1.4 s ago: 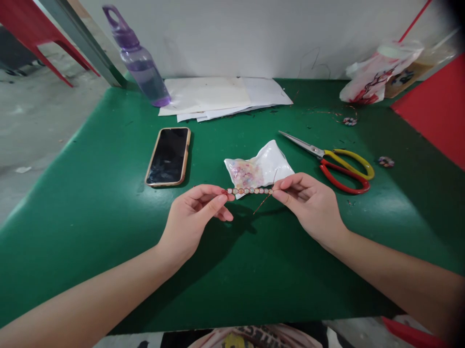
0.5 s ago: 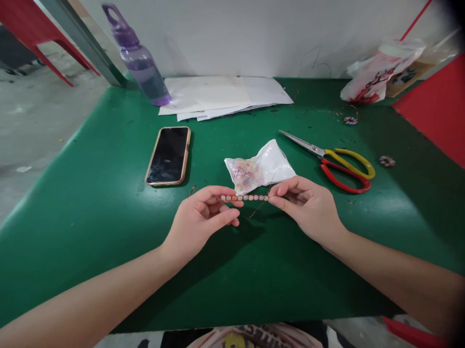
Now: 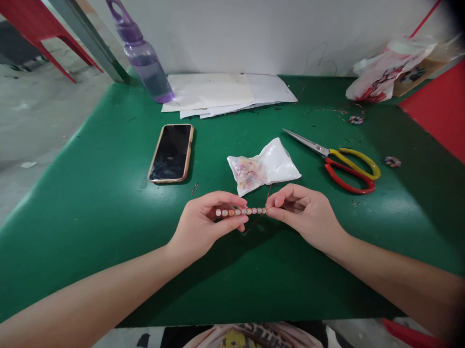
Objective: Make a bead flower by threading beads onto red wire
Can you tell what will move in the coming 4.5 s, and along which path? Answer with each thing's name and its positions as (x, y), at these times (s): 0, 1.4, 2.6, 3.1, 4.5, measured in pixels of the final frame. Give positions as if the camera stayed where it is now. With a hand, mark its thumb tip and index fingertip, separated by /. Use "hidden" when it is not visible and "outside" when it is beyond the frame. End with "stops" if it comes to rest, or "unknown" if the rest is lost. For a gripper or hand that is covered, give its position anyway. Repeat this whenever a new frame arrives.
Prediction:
red wire strung with beads: (243, 212) (247, 210) (247, 210) (246, 210) (252, 186)
left hand: (249, 219)/(245, 207) (243, 213)/(245, 210) (243, 213)/(241, 212) (242, 215)/(242, 198) (219, 183)/(227, 177)
right hand: (267, 212)/(279, 209) (268, 211)/(276, 208) (268, 211)/(276, 208) (268, 210)/(277, 207) (278, 192)/(287, 189)

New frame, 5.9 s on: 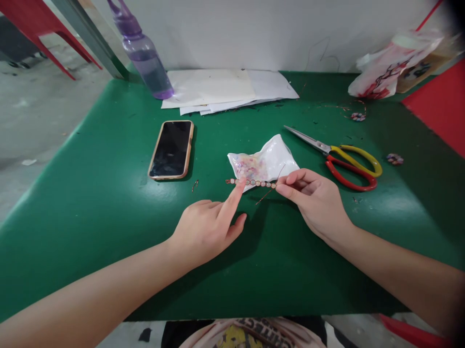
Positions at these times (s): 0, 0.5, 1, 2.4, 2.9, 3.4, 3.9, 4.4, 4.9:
red wire strung with beads: (253, 183) (252, 186) (252, 188) (245, 199) (247, 218) (257, 222) (255, 216) (253, 212) (255, 210)
left hand: (238, 215)/(245, 183) (241, 217)/(248, 186) (244, 219)/(252, 187) (248, 227)/(266, 201) (250, 220)/(255, 204) (257, 227)/(256, 224) (253, 220)/(252, 219) (251, 219)/(252, 216) (251, 216)/(253, 211)
right hand: (279, 187)/(289, 183) (278, 189)/(287, 186) (277, 191)/(287, 187) (272, 198)/(281, 195) (267, 220)/(277, 218) (268, 225)/(269, 223) (269, 217)/(273, 215) (271, 212)/(273, 208) (273, 207)/(280, 189)

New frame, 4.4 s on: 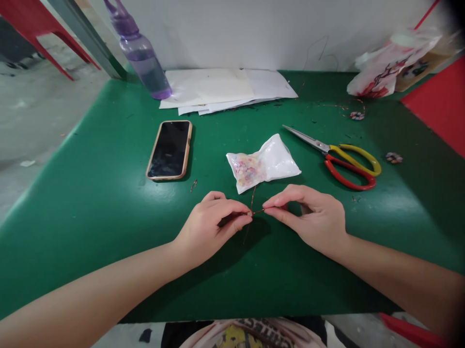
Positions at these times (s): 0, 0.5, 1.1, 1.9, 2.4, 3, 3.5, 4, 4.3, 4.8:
red wire strung with beads: (251, 213) (253, 210) (258, 216) (258, 204) (250, 199) (244, 206) (250, 215) (257, 219) (254, 218) (254, 224)
left hand: (250, 219)/(250, 217) (249, 217)/(251, 211) (255, 223)/(259, 218) (251, 212)/(253, 209) (239, 198)/(244, 185) (241, 194)/(242, 180) (249, 210)/(251, 183) (250, 216)/(265, 209) (247, 205)/(243, 195) (251, 210)/(251, 206)
right hand: (270, 212)/(271, 208) (271, 207)/(279, 189) (267, 218)/(273, 210) (276, 201)/(282, 200) (273, 203)/(274, 202) (264, 219)/(264, 219) (266, 214)/(270, 213) (269, 200)/(265, 196) (271, 203)/(262, 197) (266, 215)/(259, 216)

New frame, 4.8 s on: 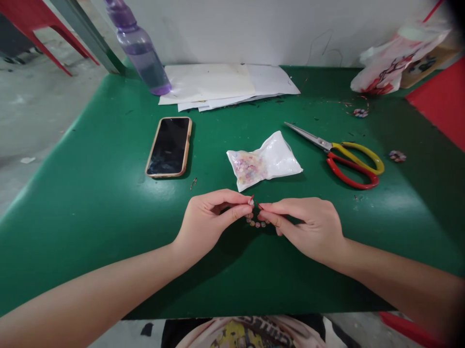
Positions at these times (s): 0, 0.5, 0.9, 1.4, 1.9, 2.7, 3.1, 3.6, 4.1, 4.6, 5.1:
red wire strung with beads: (255, 222) (258, 224) (260, 227) (262, 227) (259, 224) (260, 227) (255, 214) (256, 213) (257, 209) (257, 209) (258, 212)
left hand: (252, 208)/(252, 205) (254, 216)/(256, 211) (256, 221)/(256, 218) (258, 223)/(257, 223) (256, 217)/(251, 211) (259, 223)/(259, 212) (253, 211)/(251, 201) (253, 211)/(251, 201) (257, 209)/(255, 200) (264, 215)/(253, 206) (267, 224)/(252, 208)
right hand: (266, 214)/(260, 214) (268, 215)/(260, 214) (270, 216)/(260, 218) (267, 218)/(260, 220) (264, 209)/(265, 209) (262, 218)/(266, 209) (261, 214)/(262, 201) (259, 209)/(266, 208) (261, 209)/(262, 202) (263, 210)/(258, 205) (264, 211)/(253, 208)

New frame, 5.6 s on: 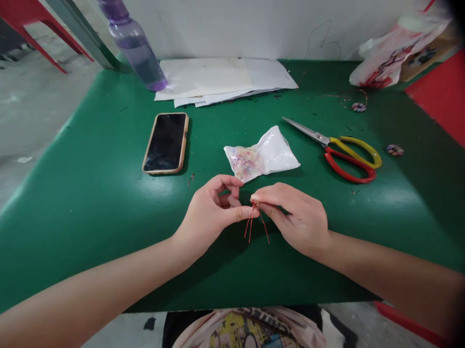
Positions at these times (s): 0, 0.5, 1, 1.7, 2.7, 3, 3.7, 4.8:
left hand: (255, 216)/(242, 188) (259, 216)/(256, 191) (258, 212)/(258, 193) (254, 205)/(252, 194) (256, 211)/(253, 198) (259, 216)/(257, 201) (259, 219)/(258, 209) (254, 211)/(255, 201)
right hand: (260, 207)/(251, 205) (259, 205)/(248, 201) (261, 206)/(245, 197) (252, 233)/(253, 200) (259, 209)/(258, 197) (260, 203)/(260, 193) (255, 203)/(269, 191) (257, 212)/(252, 198)

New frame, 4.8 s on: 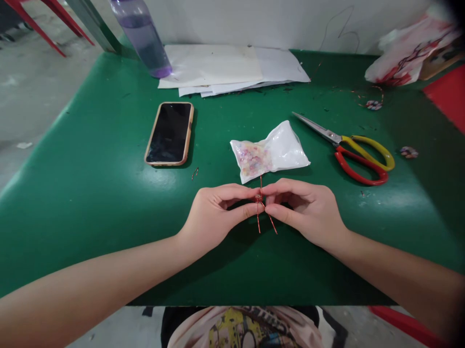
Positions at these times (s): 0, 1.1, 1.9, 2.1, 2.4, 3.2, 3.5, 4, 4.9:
red wire strung with beads: (260, 201) (261, 202) (260, 199) (260, 199) (260, 200) (274, 190) (269, 198) (268, 205) (265, 209)
left hand: (264, 210)/(264, 199) (266, 215)/(271, 207) (262, 206)/(265, 191) (262, 206)/(263, 191) (265, 205)/(244, 185) (250, 196)/(259, 188) (257, 206)/(258, 193) (257, 216)/(263, 212) (251, 202)/(255, 202)
right hand: (266, 210)/(262, 196) (270, 209)/(259, 194) (260, 214)/(256, 183) (261, 212)/(256, 183) (258, 219)/(251, 189) (271, 207)/(270, 181) (269, 215)/(269, 188) (268, 225)/(264, 197) (263, 227)/(255, 204)

